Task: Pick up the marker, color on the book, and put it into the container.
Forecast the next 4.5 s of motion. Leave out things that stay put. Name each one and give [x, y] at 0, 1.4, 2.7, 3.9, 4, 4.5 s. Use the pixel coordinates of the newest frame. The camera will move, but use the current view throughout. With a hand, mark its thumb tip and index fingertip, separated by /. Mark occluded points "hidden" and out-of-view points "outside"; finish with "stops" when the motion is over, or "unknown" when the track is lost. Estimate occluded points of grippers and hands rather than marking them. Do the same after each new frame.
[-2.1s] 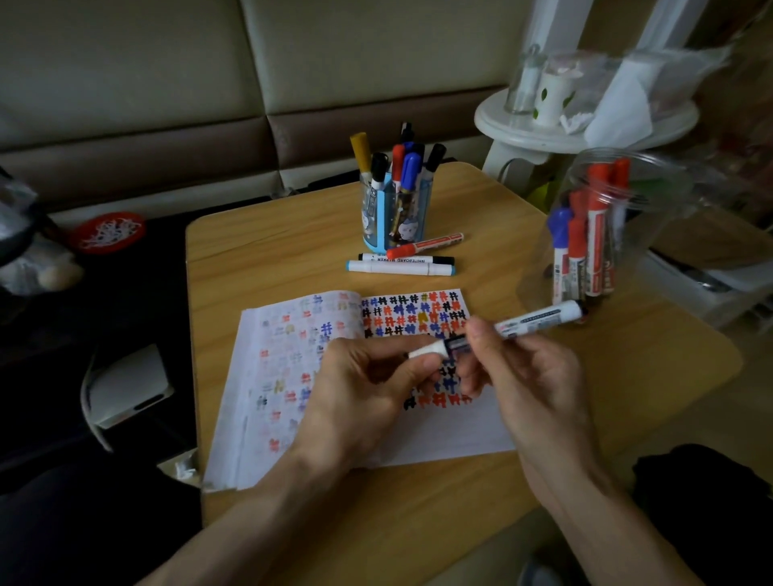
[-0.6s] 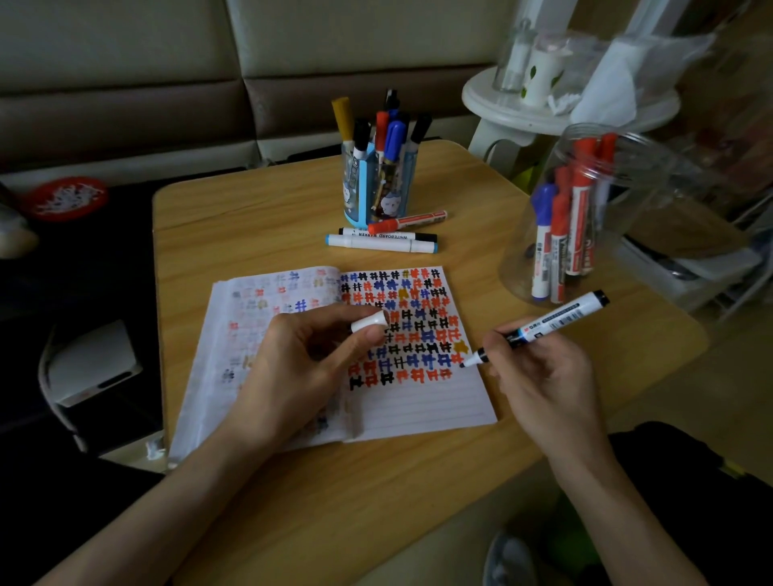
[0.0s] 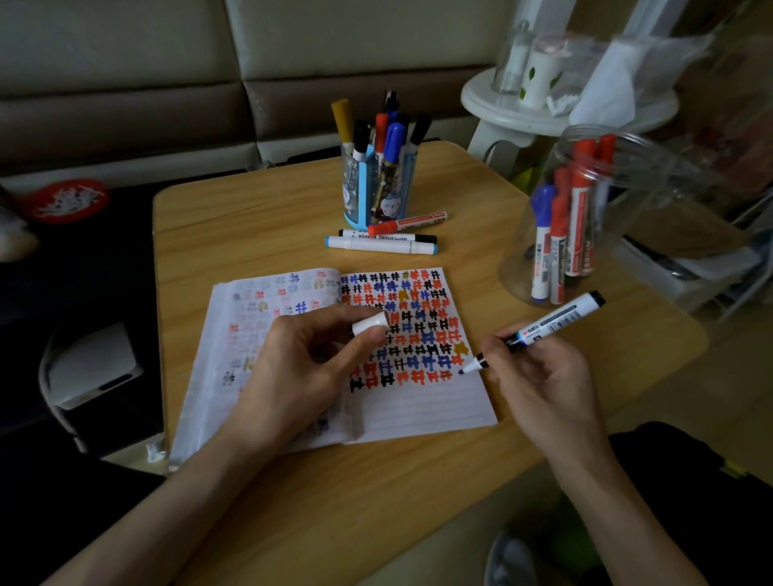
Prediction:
white marker with black band and white cap: [533, 332] [469, 336] outside hidden hidden hidden
left hand: [379, 334]/[383, 313] [396, 354]/[399, 332] [649, 423]/[638, 390] [403, 280]/[408, 268] [387, 263]/[389, 247] [386, 227]/[375, 214]
right hand: [485, 347]/[488, 346] [446, 338]/[428, 345] outside [510, 303]/[518, 278] [472, 293]/[480, 269] [418, 295]/[424, 267]

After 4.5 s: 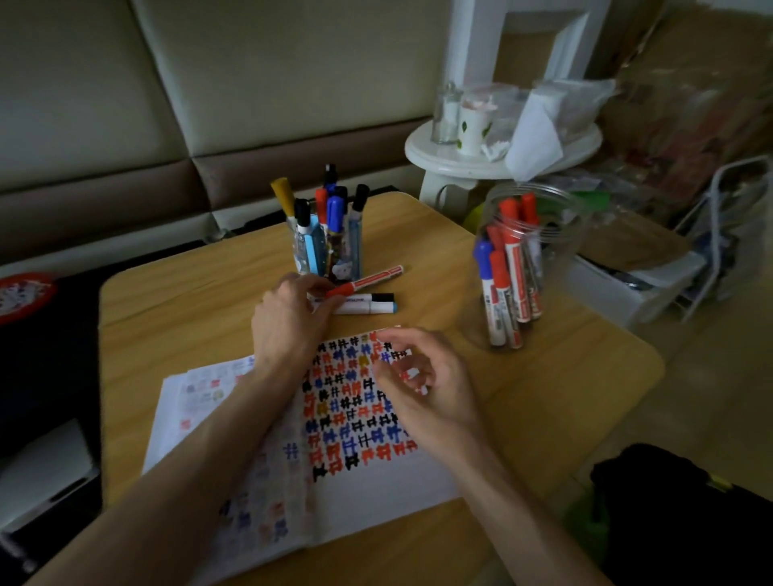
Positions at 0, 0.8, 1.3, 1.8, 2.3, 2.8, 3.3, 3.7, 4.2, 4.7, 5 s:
red whiteboard marker: [364, 282] [381, 358] [398, 402] [408, 399] [423, 403] [421, 408] [415, 404] [422, 406] [472, 386] [489, 394] [489, 396]
left hand: [340, 293]/[328, 280] [315, 406]/[322, 391] [335, 429]/[343, 408] [350, 440]/[365, 421] [362, 430]/[369, 442] [356, 436]/[359, 474] [376, 443]/[381, 432] [371, 439]/[375, 452] [335, 442]/[346, 440] [353, 444]/[353, 422] [352, 451]/[353, 425]
right hand: [374, 365]/[377, 335] [364, 384]/[363, 363] [383, 403]/[371, 425] [397, 404]/[375, 413] [394, 398]/[381, 441] [389, 409]/[383, 442] [393, 400]/[381, 415] [389, 400]/[385, 444] [430, 391]/[432, 412] [441, 411]/[447, 408] [441, 413]/[449, 409]

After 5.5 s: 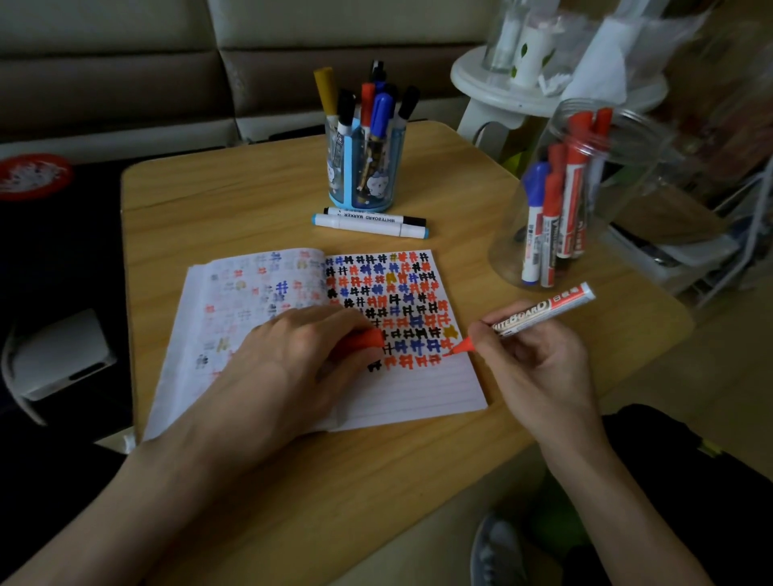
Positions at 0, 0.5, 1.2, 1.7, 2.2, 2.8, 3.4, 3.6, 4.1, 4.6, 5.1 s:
red whiteboard marker: [522, 320] [524, 321] [524, 320] [538, 310] [458, 322] [459, 334] [449, 329] [448, 285] [629, 19] [603, 166] [602, 165]
left hand: [381, 348]/[378, 328] [383, 347]/[378, 330] [382, 346]/[379, 330] [393, 361]/[389, 321] [399, 352]/[386, 325] [390, 333]/[405, 327] [411, 338]/[418, 333] [408, 311]/[413, 287] outside [650, 103]/[646, 84] [391, 196]/[401, 175]
right hand: [469, 332]/[477, 331] [471, 333]/[481, 332] [472, 330]/[478, 332] [489, 317]/[492, 305] [449, 327]/[432, 322] [430, 346]/[419, 331] [427, 342]/[415, 329] [480, 305]/[477, 281] [557, 264]/[576, 233] [568, 262]/[582, 232] [547, 276]/[561, 248]

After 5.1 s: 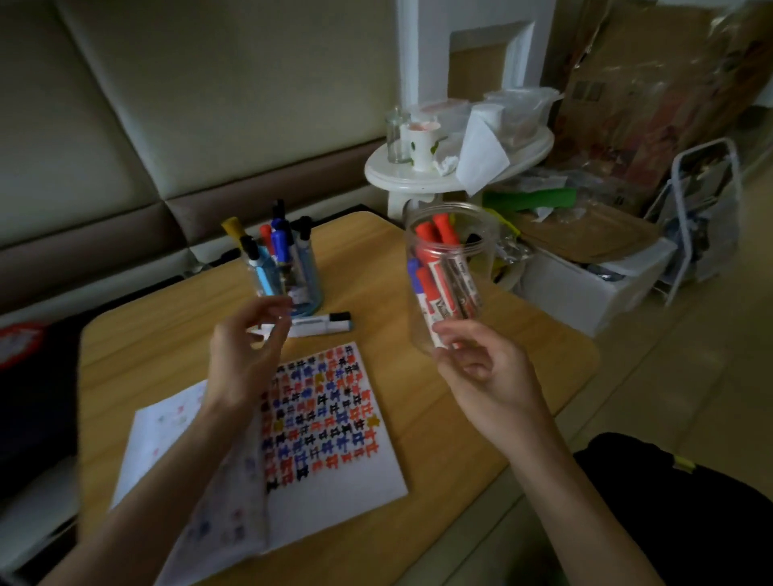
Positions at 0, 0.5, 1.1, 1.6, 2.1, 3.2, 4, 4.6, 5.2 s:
white marker with blue ends: [308, 329] [273, 340] [228, 420] [237, 445] [241, 462] [254, 449] [250, 443] [249, 457] [252, 448]
left hand: [292, 314]/[297, 295] [266, 344]/[262, 329] [250, 406]/[260, 388] [276, 449]/[289, 429] [274, 452]/[298, 440] [289, 449]/[295, 450] [286, 443]/[305, 440] [276, 447]/[294, 435] [291, 449]/[305, 438]
right hand: [433, 356]/[434, 332] [384, 370]/[379, 348] [329, 400]/[334, 372] [299, 424]/[299, 424] [295, 433]/[291, 433] [298, 419]/[302, 452] [295, 417]/[305, 442] [297, 420]/[306, 457] [296, 417]/[298, 447]

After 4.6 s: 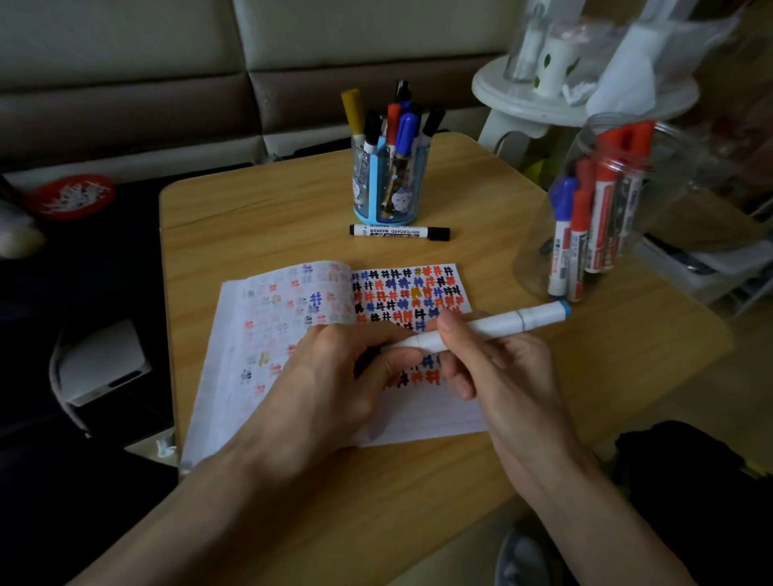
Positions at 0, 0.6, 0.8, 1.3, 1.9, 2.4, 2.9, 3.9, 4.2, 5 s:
white marker with blue ends: [478, 330] [477, 320] [478, 325] [629, 291] [574, 320] [567, 331] [584, 350] [584, 350] [589, 339] [494, 327]
left hand: [418, 342]/[424, 337] [429, 349]/[431, 344] [428, 347]/[433, 332] [333, 312]/[346, 293] [401, 343]/[392, 329] [397, 347]/[389, 334] [396, 348]/[385, 331] [397, 356]/[398, 331] [408, 368]/[417, 331] [410, 356]/[422, 335]
right hand: [445, 319]/[435, 362] [439, 317]/[429, 350] [440, 321]/[436, 362] [571, 280]/[560, 289] [504, 340]/[512, 338] [496, 354]/[503, 353] [506, 362]/[510, 358] [506, 367]/[510, 364] [514, 352]/[511, 345] [472, 333]/[444, 331]

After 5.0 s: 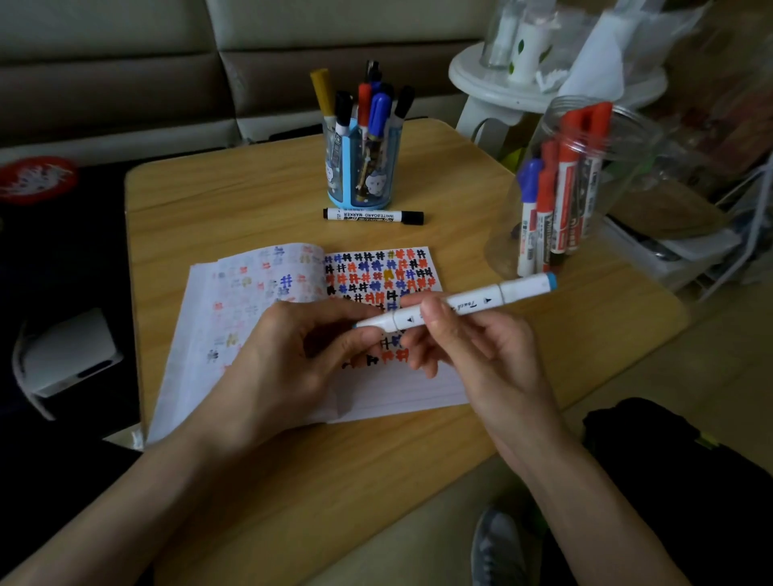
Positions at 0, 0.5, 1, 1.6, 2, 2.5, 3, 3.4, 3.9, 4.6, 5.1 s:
white marker with blue ends: [457, 303] [449, 306] [561, 316] outside hidden hidden hidden hidden hidden hidden hidden
whiteboard marker with black cap: [373, 216] [373, 216] [373, 216] [373, 216] [373, 216] [373, 216] [379, 218] [395, 248] [441, 280] [471, 301] [474, 305]
left hand: [375, 332]/[388, 312] [372, 328]/[394, 302] [464, 361]/[478, 302] [618, 417]/[637, 393] [479, 338]/[505, 327] [355, 255]/[365, 233] [344, 220]/[338, 211] [365, 250]/[357, 236] [382, 326]/[387, 298] [411, 329]/[406, 315] [411, 326]/[415, 318]
right hand: [435, 309]/[409, 308] [425, 313]/[402, 310] [625, 306]/[596, 286] outside [758, 379]/[748, 356] [464, 312]/[462, 295] [425, 286]/[425, 265] [400, 295]/[428, 230] [423, 284]/[413, 295] [442, 292]/[431, 320] [454, 290]/[439, 327]

